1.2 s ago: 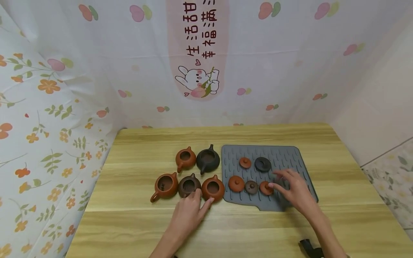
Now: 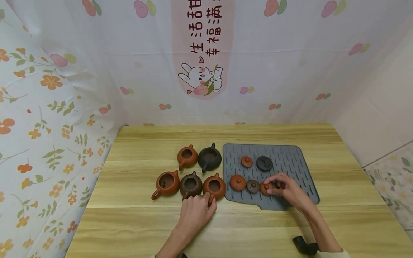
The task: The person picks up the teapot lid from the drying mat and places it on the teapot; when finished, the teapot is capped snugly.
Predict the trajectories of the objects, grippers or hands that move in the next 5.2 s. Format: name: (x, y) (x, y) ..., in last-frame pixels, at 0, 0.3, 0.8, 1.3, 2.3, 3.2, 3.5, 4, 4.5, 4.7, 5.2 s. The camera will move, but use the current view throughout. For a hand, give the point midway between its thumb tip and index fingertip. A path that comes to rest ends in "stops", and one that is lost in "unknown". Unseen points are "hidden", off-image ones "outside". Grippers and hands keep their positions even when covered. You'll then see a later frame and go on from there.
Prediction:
medium red clay teapot lid: (266, 188) (266, 188) (266, 186) (259, 183) (243, 184) (226, 183) (223, 182) (218, 183) (216, 183) stops
right hand: (268, 188) (269, 188) (269, 186) (262, 182) (244, 183) (229, 183) (224, 182) (219, 182) (217, 182) stops

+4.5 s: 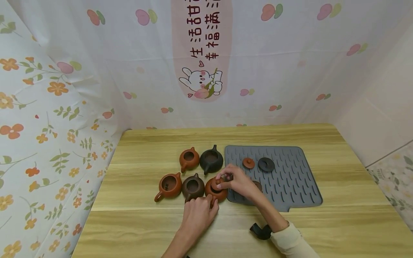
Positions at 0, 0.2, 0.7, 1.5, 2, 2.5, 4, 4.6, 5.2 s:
brown clay teapot lid: (257, 186) (257, 186) (257, 186) (257, 186) (257, 186) (257, 186) (254, 187) (255, 187) (248, 182)
left hand: (215, 203) (215, 203) (215, 203) (215, 204) (213, 202) (187, 196) (191, 203) stops
right hand: (218, 184) (218, 184) (218, 186) (218, 187) (225, 182) (265, 185) (256, 188) (258, 187) (250, 181)

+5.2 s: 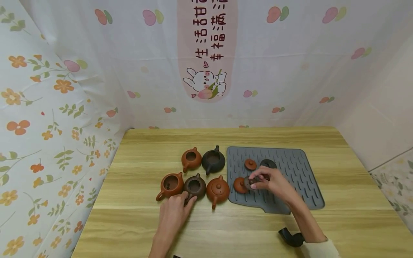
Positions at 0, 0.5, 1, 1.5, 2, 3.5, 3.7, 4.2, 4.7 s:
brown clay teapot lid: (250, 183) (237, 180) (220, 182) (210, 181) (203, 180) (194, 185) stops
left hand: (193, 202) (193, 202) (193, 202) (193, 202) (193, 203) (194, 203) (194, 202) (194, 203) (178, 193)
right hand: (252, 183) (238, 180) (221, 182) (211, 181) (204, 180) (194, 185) (195, 186) (195, 186) (217, 172)

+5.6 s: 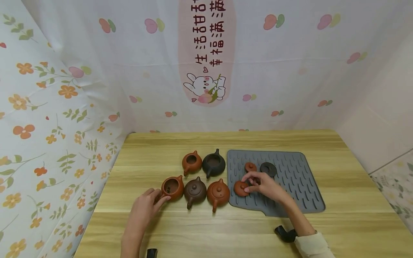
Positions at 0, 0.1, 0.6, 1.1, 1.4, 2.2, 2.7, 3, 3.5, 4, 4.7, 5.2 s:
large red clay teapot lid: (242, 188) (242, 188) (241, 188) (236, 180) (228, 179) (211, 179) (199, 181) (194, 181) (185, 180) (180, 182) (176, 184) (173, 185)
right hand: (245, 186) (245, 187) (244, 188) (239, 181) (231, 179) (214, 179) (201, 181) (196, 182) (188, 180) (182, 182) (178, 183) (176, 185)

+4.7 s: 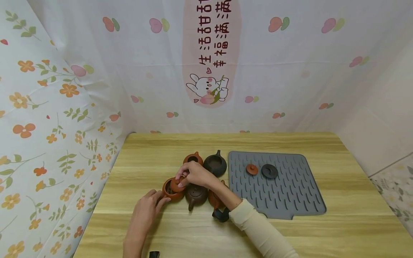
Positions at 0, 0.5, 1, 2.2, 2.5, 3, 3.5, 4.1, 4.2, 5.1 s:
left hand: (170, 200) (170, 199) (170, 199) (170, 199) (169, 200) (165, 188) (200, 171) (214, 173) stops
right hand: (180, 184) (177, 186) (175, 186) (173, 187) (173, 187) (205, 174) (275, 168) (274, 171) (273, 172) (274, 175)

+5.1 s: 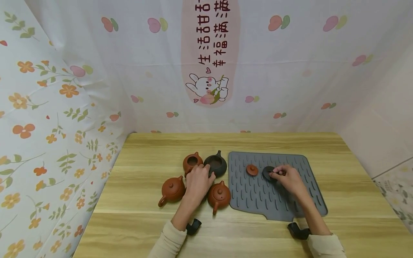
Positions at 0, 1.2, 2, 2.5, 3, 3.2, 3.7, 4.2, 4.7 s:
black clay teapot lid: (270, 173) (255, 168) (243, 164) (234, 163) (225, 162) (223, 162) (218, 163) stops
right hand: (275, 176) (260, 170) (247, 165) (237, 164) (229, 163) (227, 163) (222, 162) (220, 162) (218, 161)

